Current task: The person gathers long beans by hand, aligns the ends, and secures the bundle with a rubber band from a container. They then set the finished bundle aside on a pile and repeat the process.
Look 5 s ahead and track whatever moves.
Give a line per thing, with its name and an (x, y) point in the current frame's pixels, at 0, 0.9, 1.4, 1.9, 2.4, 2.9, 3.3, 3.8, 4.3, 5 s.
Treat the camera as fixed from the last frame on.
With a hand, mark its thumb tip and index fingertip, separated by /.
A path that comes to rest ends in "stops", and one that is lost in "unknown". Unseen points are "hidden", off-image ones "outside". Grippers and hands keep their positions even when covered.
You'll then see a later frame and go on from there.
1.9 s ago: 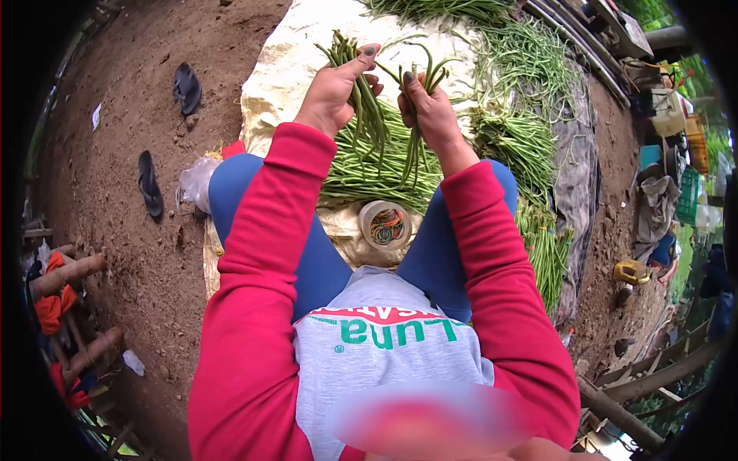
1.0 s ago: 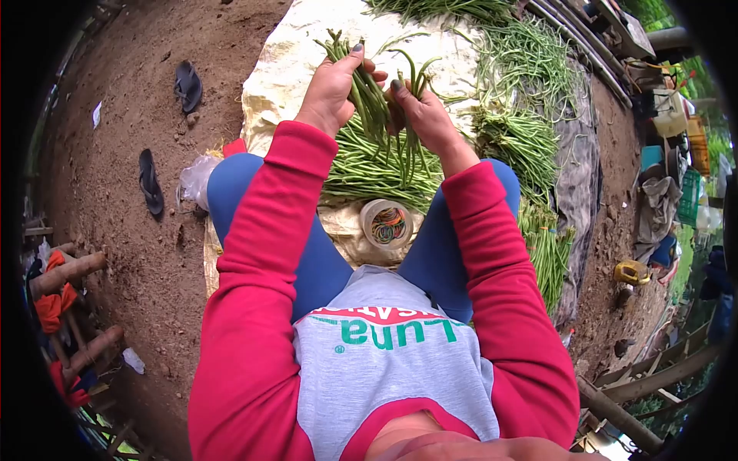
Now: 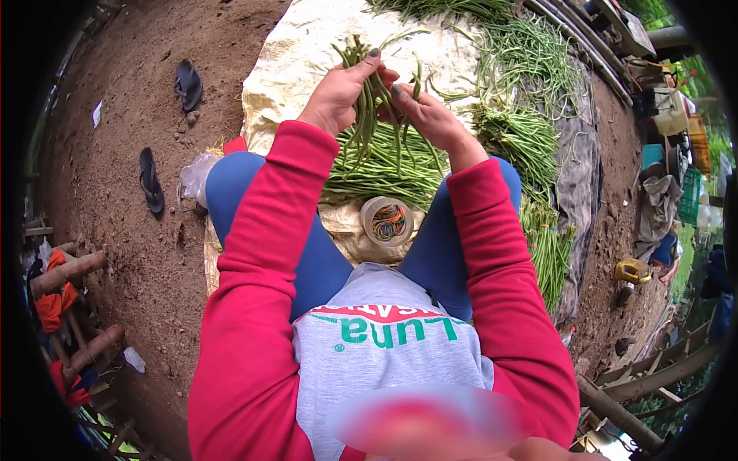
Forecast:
bundle of long green beans: (367, 101) (364, 106) (222, 103) (199, 111) (303, 125) (336, 112) (344, 122) (354, 128) (348, 134) (349, 134)
single long green bean: hidden hidden hidden (378, 138) (375, 89) (379, 111) hidden hidden hidden hidden
left hand: (381, 57)/(390, 68) (366, 53)/(382, 62) (166, 71)/(183, 66) (157, 81)/(172, 89) (299, 76)/(308, 84) (338, 63)/(351, 69) (370, 83)/(370, 95) (387, 109)/(384, 116) stops
right hand: (390, 90)/(376, 98) (382, 101)/(376, 86) (369, 150)/(375, 144) (374, 150)/(377, 144) (387, 95)/(382, 96) (389, 116)/(385, 116) (395, 83)/(387, 75) (371, 75)/(368, 79) (369, 87)/(364, 81) (356, 93)/(358, 86)

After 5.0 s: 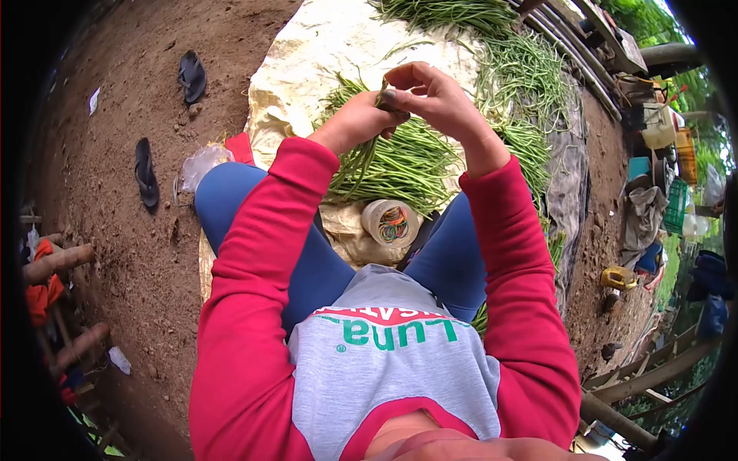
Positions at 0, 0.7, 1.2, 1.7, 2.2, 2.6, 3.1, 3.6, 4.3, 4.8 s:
bundle of long green beans: (374, 134) (386, 127) (377, 152) (376, 125) (386, 131) (360, 112) (362, 122) (352, 133) (348, 146) (392, 159)
blue rubber band: hidden hidden hidden hidden hidden hidden hidden hidden (389, 223) (389, 134)
left hand: (406, 112)/(403, 118) (413, 129)/(411, 122) (407, 110)/(408, 98) (401, 91)/(402, 93) (408, 120)/(417, 104) (397, 91)/(387, 96) (404, 90)/(387, 103) (397, 94)/(379, 112) (394, 107)/(377, 123) (406, 158)/(414, 148)
right hand: (388, 94)/(388, 89) (404, 51)/(388, 36) (364, 81)/(360, 49) (408, 78)/(381, 69) (364, 145)/(357, 137) (403, 189)/(402, 178) (384, 227)/(381, 226) (392, 233)/(382, 230) (394, 215)/(391, 210) (391, 156)/(391, 66)

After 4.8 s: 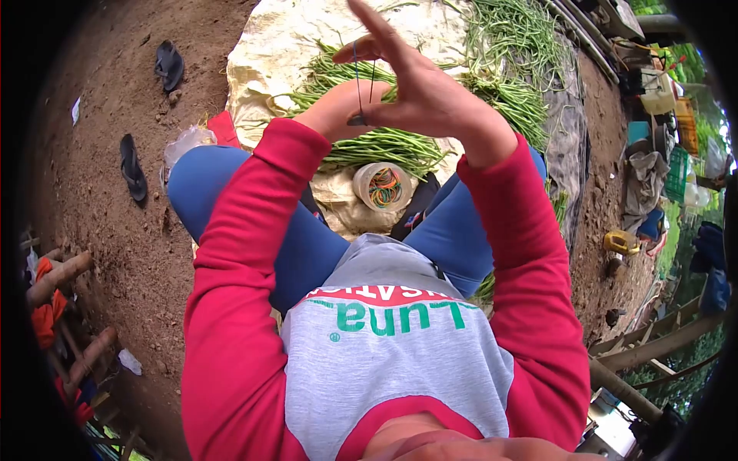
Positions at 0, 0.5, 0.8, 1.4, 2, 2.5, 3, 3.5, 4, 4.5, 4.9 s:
bundle of long green beans: (375, 115) (370, 108) (358, 99) (337, 90) (315, 94) (335, 111) (437, 78) (491, 102) hidden hidden hidden
bundle of long green beans: hidden hidden hidden hidden hidden hidden hidden hidden (362, 97) (375, 80) (386, 80)
blue rubber band: (364, 83) (380, 94) (367, 79) (344, 52) (324, 47) (392, 37) (490, 72) hidden hidden hidden hidden
left hand: (390, 113)/(398, 102) (369, 106)/(373, 85) (358, 92)/(366, 77) (371, 65)/(364, 48) (347, 63)/(346, 40) (384, 53)/(386, 86) (336, 28)/(343, 25) outside outside (359, 108)/(355, 110) (380, 132)/(371, 100)
right hand: (369, 107)/(359, 10) (383, 118)/(367, 57) (369, 123)/(368, 37) (383, 40)/(357, 42) (399, 59)/(385, 33) (381, 42)/outside (505, 78)/(508, 59) (454, 91)/(462, 68) (364, 105)/(362, 98) (368, 94)/(367, 89) (378, 94)/(376, 92)

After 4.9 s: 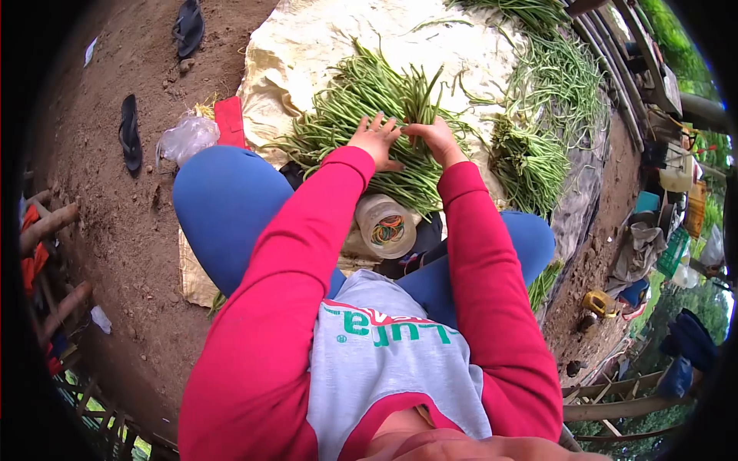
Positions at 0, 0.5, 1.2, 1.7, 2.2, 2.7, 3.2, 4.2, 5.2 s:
bundle of long green beans: (420, 113) (532, 136) (466, 124) (448, 126) (444, 116) (456, 114) (474, 125) (482, 130) (474, 132)
left hand: (398, 166)/(397, 127) (433, 141)/(410, 111) (453, 56)/(457, 61) (381, 22)/(400, 24) (353, 12)/(367, 20) (426, 64)/(426, 66) (468, 113)/(471, 113) (466, 80)/(469, 82) (477, 97)/(470, 95)
right hand: (406, 126)/(405, 122) (528, 123)/(524, 112) (468, 114)/(457, 103) (437, 125)/(424, 112) (437, 100)/(429, 90) (445, 103)/(435, 94) (473, 106)/(464, 91) (478, 120)/(471, 105) (465, 119)/(452, 104)

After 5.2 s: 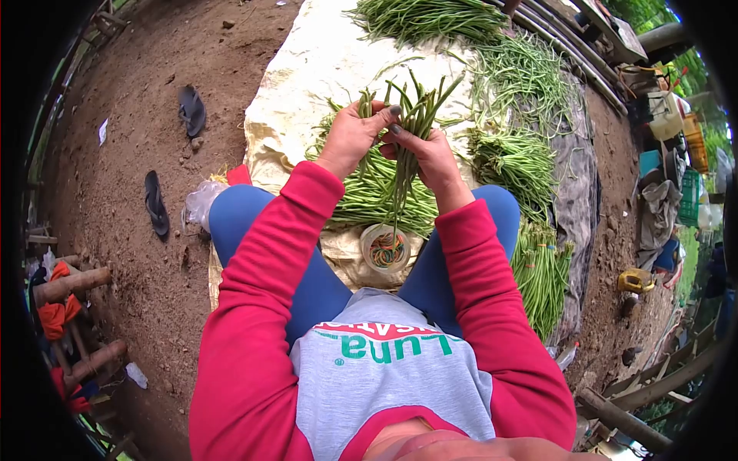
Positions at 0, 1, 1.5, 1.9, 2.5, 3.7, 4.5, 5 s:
bundle of long green beans: (408, 136) (403, 135) (396, 135) (385, 134) (379, 137) (366, 131) (365, 140) (364, 145)
left hand: (397, 109)/(397, 110) (393, 111)/(392, 114) (394, 102)/(392, 107) (371, 91)/(382, 101) (388, 101)/(390, 107) (355, 82)/(366, 82) (367, 92)/(378, 97) (386, 111)/(391, 115)
right hand: (396, 128)/(388, 122) (393, 128)/(389, 125) (399, 123)/(390, 130) (412, 113)/(399, 122) (390, 130)/(381, 141) (426, 109)/(411, 123) (403, 119)/(393, 134) (386, 131)/(376, 142)

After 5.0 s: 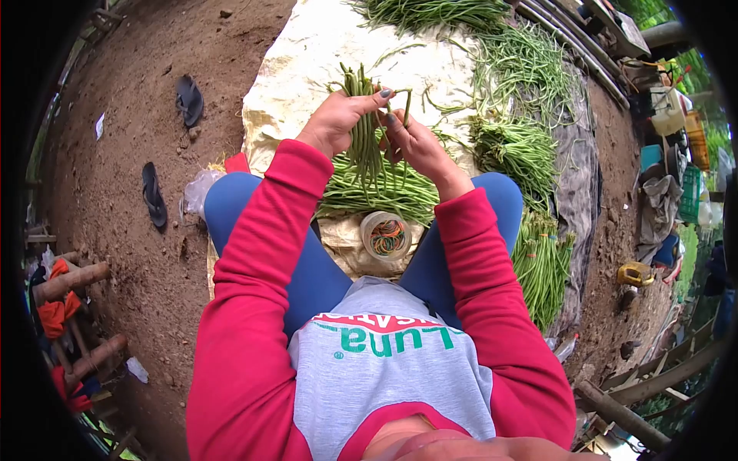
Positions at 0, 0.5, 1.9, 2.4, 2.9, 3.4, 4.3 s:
bundle of long green beans: (366, 129) (367, 132) (362, 169) (363, 162) (362, 142) (312, 143) (251, 146)
left hand: (388, 95)/(393, 99) (392, 104)/(399, 108) (399, 138)/(398, 121) (404, 139)/(400, 129) (389, 120)/(384, 114) (306, 78)/(315, 94) (223, 69)/(226, 87)
right hand: (388, 116)/(377, 126) (391, 119)/(378, 126) (333, 128)/(325, 98) (356, 100)/(360, 83) (334, 160)/(335, 147) (396, 218)/(393, 207) (392, 241)/(386, 236)

